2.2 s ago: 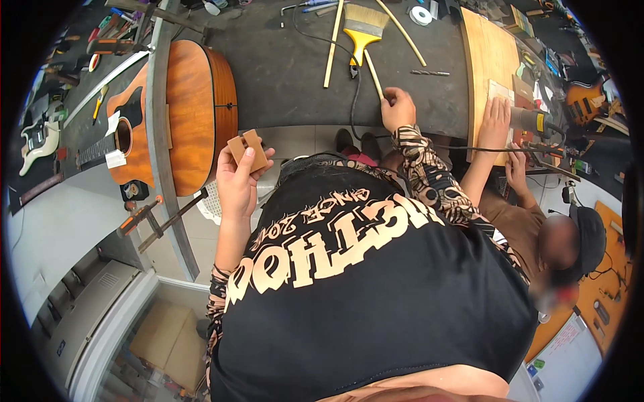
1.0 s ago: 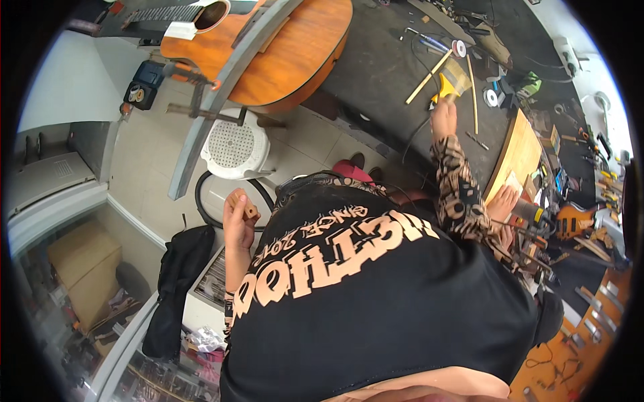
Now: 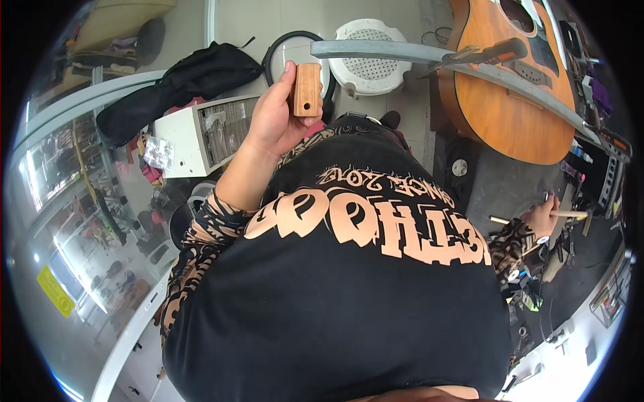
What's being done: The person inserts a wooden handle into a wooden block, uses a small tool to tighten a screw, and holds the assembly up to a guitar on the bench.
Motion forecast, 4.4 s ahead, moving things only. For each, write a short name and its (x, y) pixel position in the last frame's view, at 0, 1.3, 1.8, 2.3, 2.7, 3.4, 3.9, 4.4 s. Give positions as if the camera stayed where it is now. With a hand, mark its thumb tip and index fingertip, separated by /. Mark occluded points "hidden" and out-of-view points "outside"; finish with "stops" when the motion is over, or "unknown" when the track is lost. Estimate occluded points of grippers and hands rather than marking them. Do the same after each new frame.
slotted wooden block: (307, 90) (339, 139) (360, 142) (380, 142) (434, 166) (453, 170) (474, 179) (434, 147)
pale wooden dowel handle: (565, 214) (386, 144) (388, 147) (365, 158) (401, 164) (428, 174) (463, 170) (530, 169)
small metal screw insert: hidden (338, 171) (357, 173) (377, 173) hidden hidden hidden (431, 166)
left hand: (291, 57)/(327, 66) (322, 102)/(352, 107) (351, 98)/(377, 120) (379, 108)/(397, 117) (444, 141)/(448, 153) (473, 161)/(461, 154) (480, 193)/(483, 156) (447, 153)/(443, 130)
right hand: (554, 213)/(553, 208) (343, 182)/(349, 165) (358, 187)/(369, 174) (384, 182)/(389, 180) (419, 203)/(434, 209) (441, 204)/(448, 204) (461, 178)/(442, 185) (532, 185)/(538, 185)

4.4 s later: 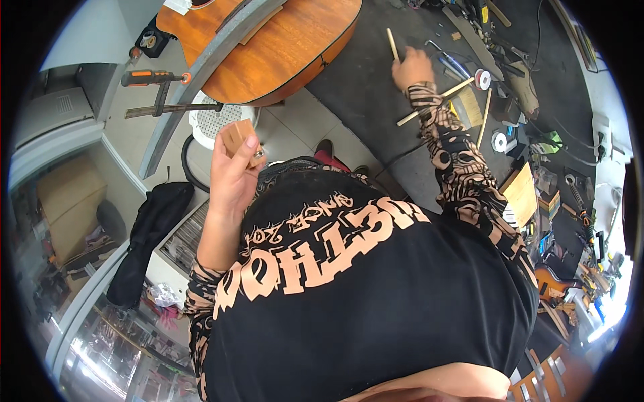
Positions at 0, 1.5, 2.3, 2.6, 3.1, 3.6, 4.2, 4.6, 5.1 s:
slotted wooden block: (243, 142) (205, 192) (212, 171) (221, 191) (207, 180) (209, 169) (165, 166) (185, 194) (190, 181)
pale wooden dowel handle: (394, 50) (431, 68) stops
blue-handled L-shaped wrench: (445, 56) (185, 258) (216, 253) (227, 253) (223, 250) (205, 262) (218, 214) (212, 188) (200, 162)
small metal screw insert: (259, 153) (225, 209) hidden hidden hidden (217, 196) (185, 163) (216, 203) (215, 190)
left hand: (246, 135)/(243, 124) (185, 170)/(218, 176) (230, 188)/(189, 159) (235, 206)/(199, 174) (224, 195)/(199, 172) (215, 177)/(218, 166) (174, 175)/(174, 156) (188, 211)/(189, 176) (194, 195)/(192, 164)
right hand: (402, 58)/(408, 51) (242, 213)/(234, 205) (237, 165)/(227, 157) (241, 177)/(235, 174) (252, 226)/(237, 187) (252, 237)/(237, 219) (268, 248)/(261, 223) (231, 166)/(225, 135) (224, 161)/(217, 130)

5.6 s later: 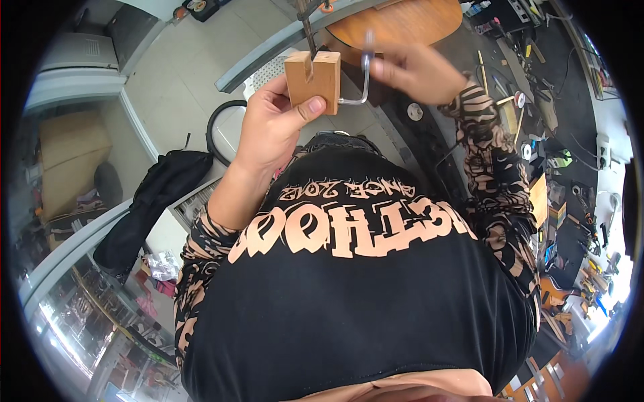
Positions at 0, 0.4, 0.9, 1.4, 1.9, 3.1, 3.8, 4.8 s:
slotted wooden block: (313, 82) (296, 47) (310, 56) (352, 54) (378, 84) (320, 104) (283, 128) (273, 113)
pale wooden dowel handle: (484, 74) (484, 74) (484, 74) (484, 74) (484, 74) (447, 118) (354, 143) (307, 146)
blue-handled L-shaped wrench: (366, 65) (361, 76) (368, 96) (424, 97) (444, 101) (476, 95) stops
left hand: (320, 95)/(320, 68) (308, 62)/(302, 44) (318, 69)/(318, 48) (360, 67)/(352, 48) (392, 94)/(380, 72) (300, 91)/(315, 81) (292, 141)/(281, 105) (284, 132)/(253, 101)
right hand: (370, 90)/(355, 63) (378, 162)/(335, 111) (361, 121)/(358, 106) (400, 116)/(397, 114) (423, 109)/(414, 113) (484, 130)/(492, 120) (378, 155)/(386, 140) (362, 132)/(358, 127)

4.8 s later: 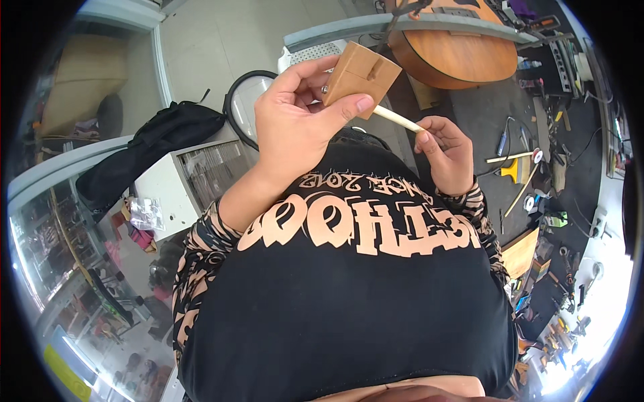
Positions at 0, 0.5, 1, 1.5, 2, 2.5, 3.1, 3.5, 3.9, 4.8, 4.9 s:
slotted wooden block: (360, 79) (243, 91) (232, 80) (200, 69) (161, 46) (178, 4) (123, 11) outside outside outside outside
pale wooden dowel handle: (399, 120) (269, 112) (270, 60) (284, 24) (230, 0) outside outside outside outside hidden hidden
left hand: (367, 101)/(340, 61) (242, 102)/(233, 77) (242, 88)/(240, 68) (228, 75)/(215, 49) (158, 37)/(167, 29) (144, 11)/outside (101, 25)/(139, 1) (114, 2)/outside outside unknown
right hand: (419, 132)/(413, 127) (329, 119)/(331, 103) (355, 101)/(357, 21) (374, 65)/(382, 2) (375, 80)/(377, 44) (304, 28)/(316, 5) outside outside outside outside outside

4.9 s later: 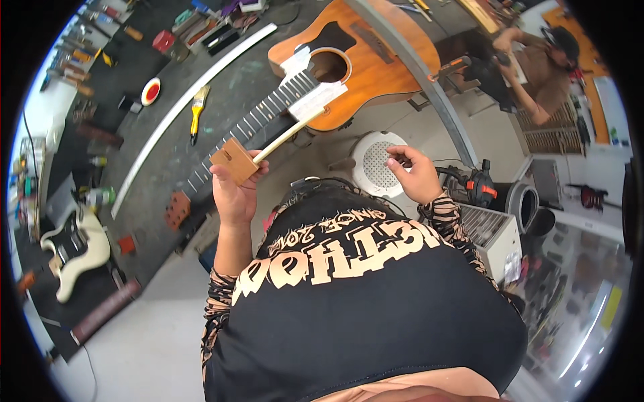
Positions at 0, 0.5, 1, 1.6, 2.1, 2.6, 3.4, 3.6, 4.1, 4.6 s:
slotted wooden block: (234, 162) (237, 139) (247, 133) (313, 93) (314, 100) (311, 121) (302, 120) (291, 122) (286, 140) (198, 170)
pale wooden dowel handle: (289, 134) (301, 131) (306, 123) (358, 93) (364, 93) (360, 99) (346, 93) (331, 90) (314, 98) (213, 121)
left hand: (208, 170)/(243, 147) (213, 139)/(255, 129) (229, 131)/(255, 117) (319, 96)/(305, 82) (328, 112)/(319, 87) (332, 127)/(325, 102) (319, 122)/(320, 104) (309, 125)/(307, 107) (305, 135)/(298, 121) (213, 167)/(204, 155)
right hand: (391, 163)/(390, 152) (379, 182)/(383, 169) (371, 143)/(373, 129) (382, 85)/(373, 87) (380, 80)/(370, 85) (373, 86)/(365, 88) (373, 99)/(367, 106) (378, 107)/(373, 111) (372, 108)/(368, 108) (321, 139)/(320, 136)

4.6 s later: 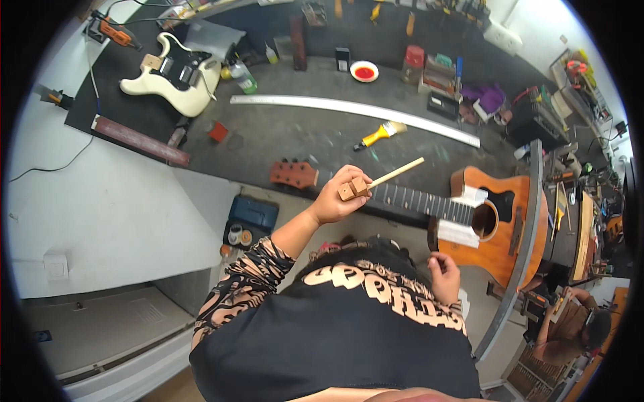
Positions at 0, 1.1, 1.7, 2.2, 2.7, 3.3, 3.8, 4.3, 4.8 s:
slotted wooden block: (354, 189) (366, 154) (352, 141) stops
pale wooden dowel handle: (396, 172) (393, 159) (383, 146) stops
left hand: (364, 200)/(370, 187) (368, 165)/(371, 146) (420, 231)/(431, 219) (392, 290)/(400, 280) (404, 284)/(410, 273) (403, 271)/(405, 260) (368, 300)/(365, 289) (350, 313)/(344, 304) (322, 332)/(313, 324)
right hand: (432, 260)/(432, 255) (423, 295)/(425, 292) (421, 342)/(422, 341) (423, 376)/(421, 375) (453, 385)/(453, 383) (560, 324)/(570, 317) (591, 268)/(596, 264) (593, 272)/(597, 268) (594, 250)/(597, 246)

